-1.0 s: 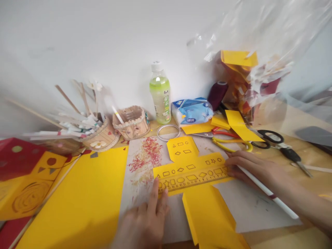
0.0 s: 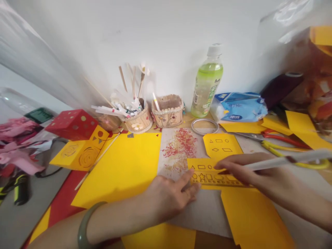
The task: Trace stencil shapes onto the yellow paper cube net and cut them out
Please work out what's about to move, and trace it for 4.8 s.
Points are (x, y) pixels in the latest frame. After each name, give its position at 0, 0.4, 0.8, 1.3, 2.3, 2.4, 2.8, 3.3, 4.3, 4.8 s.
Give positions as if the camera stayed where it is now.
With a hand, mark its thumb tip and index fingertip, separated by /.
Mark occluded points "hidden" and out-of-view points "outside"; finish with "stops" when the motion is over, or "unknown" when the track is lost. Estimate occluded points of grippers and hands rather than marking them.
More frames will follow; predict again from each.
white marker with dark red band: (272, 163) (233, 173) (233, 178) (233, 177) (233, 180) (233, 180) (230, 172) (234, 168) (240, 172) (238, 174)
clear shape stencil ruler: (222, 180) (246, 181) (250, 179) (250, 178) (250, 179) (250, 179) (252, 179) (255, 179) (259, 181) (258, 183)
right hand: (224, 163)/(223, 171) (198, 170)/(210, 176) (197, 172)/(206, 180) (199, 172)/(211, 178) (193, 173)/(208, 181) (194, 173)/(208, 181) (196, 173)/(211, 177) (196, 168)/(213, 171) (206, 168)/(218, 175) (206, 168)/(216, 175)

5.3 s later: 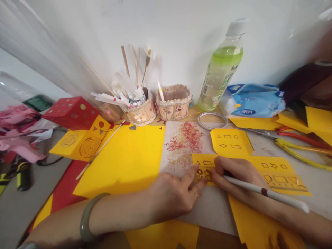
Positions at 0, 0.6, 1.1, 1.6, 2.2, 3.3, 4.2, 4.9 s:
white marker with dark red band: (257, 189) (257, 184) (256, 181) (257, 182) (256, 181) (252, 171) (251, 167) (254, 170)
right hand: (213, 169)/(227, 181) (215, 168)/(229, 180) (210, 168)/(225, 179) (210, 168)/(225, 179) (210, 168)/(225, 178) (210, 167)/(224, 174) (212, 168)/(227, 172) (212, 167)/(227, 173)

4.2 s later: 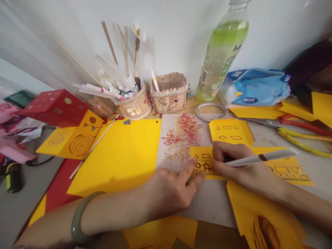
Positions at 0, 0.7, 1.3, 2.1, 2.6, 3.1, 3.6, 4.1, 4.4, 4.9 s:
white marker with dark red band: (253, 159) (256, 162) (251, 149) (255, 159) (257, 163) (256, 164) (273, 151) (288, 159) (278, 160) (271, 161)
clear shape stencil ruler: (274, 171) (273, 171) (278, 172) (275, 172) (276, 171) (277, 173) (236, 171) (236, 171) (233, 172) (229, 172)
left hand: (191, 184)/(200, 173) (192, 183)/(200, 173) (191, 183)/(200, 173) (191, 183)/(201, 174) (192, 183)/(200, 174) (189, 183)/(200, 173) (189, 182)/(200, 173) (191, 185)/(200, 173) (189, 184)/(198, 173) (204, 178)/(211, 172)
right hand: (211, 161)/(227, 165) (211, 160)/(227, 166) (206, 153)/(228, 161) (213, 158)/(229, 165) (212, 159)/(227, 167) (209, 159)/(225, 166) (216, 149)/(236, 157) (227, 156)/(248, 164) (227, 157)/(245, 165) (224, 158)/(241, 165)

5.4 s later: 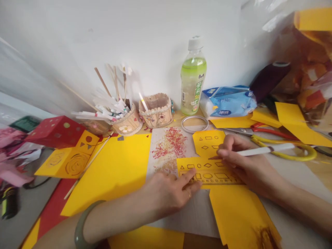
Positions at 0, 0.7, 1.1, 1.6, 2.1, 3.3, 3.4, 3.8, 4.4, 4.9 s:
white marker with dark red band: (254, 151) (290, 153) (268, 176) (243, 188) (244, 190) (221, 176) (218, 177) (271, 153) (274, 185) (274, 185)
clear shape stencil ruler: (226, 178) (229, 178) (219, 179) (209, 177) (207, 174) (198, 177) (196, 178) (225, 177) (222, 179) (225, 180)
left hand: (187, 188)/(196, 183) (186, 188)/(196, 183) (188, 190)/(196, 183) (190, 189)/(201, 182) (191, 188)/(202, 182) (187, 188)/(197, 180) (186, 188)/(197, 180) (187, 188)/(197, 183) (187, 188)/(195, 182) (206, 194)/(214, 184)
right hand: (216, 147)/(231, 156) (278, 135)/(275, 156) (218, 167)/(236, 176) (208, 177)/(220, 186) (206, 178)/(221, 188) (192, 171)/(207, 180) (191, 170)/(206, 180) (232, 146)/(254, 159) (242, 174)/(245, 181) (244, 173)/(243, 177)

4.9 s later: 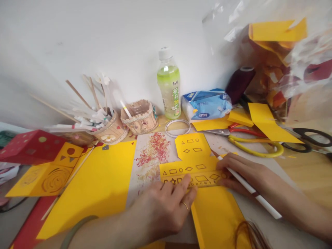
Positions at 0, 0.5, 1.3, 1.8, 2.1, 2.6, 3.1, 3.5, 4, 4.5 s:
white marker with dark red band: (244, 183) (262, 182) (260, 179) (268, 180) (269, 181) (270, 181) (251, 181) (234, 180) (228, 180) (222, 184)
clear shape stencil ruler: (202, 181) (204, 180) (205, 178) (207, 179) (208, 179) (209, 179) (208, 179) (202, 183) (198, 182) (198, 182)
right hand: (218, 174)/(220, 176) (229, 172)/(228, 173) (236, 174)/(230, 169) (240, 172)/(235, 168) stops

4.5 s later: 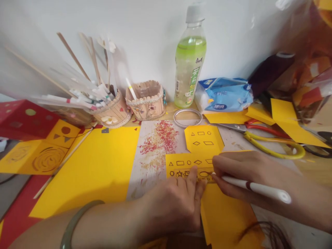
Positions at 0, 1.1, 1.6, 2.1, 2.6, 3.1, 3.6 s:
white marker with dark red band: (245, 185) (220, 157) (296, 163) (269, 177) (268, 179) (309, 182) (277, 188)
clear shape stencil ruler: (211, 178) (216, 178) (220, 176) (221, 177) (220, 176) (223, 176) (222, 178)
left hand: (198, 189)/(204, 180) (197, 192)/(203, 181) (198, 193)/(204, 180) (196, 193)/(203, 181) (206, 192)/(216, 182) (205, 189)/(214, 182) (206, 189)/(215, 182)
right hand: (214, 175)/(231, 189) (203, 166)/(219, 168) (240, 151)/(234, 154) (246, 168)/(241, 174) (242, 173)/(234, 175) (255, 169)/(246, 174) (240, 178)/(249, 188)

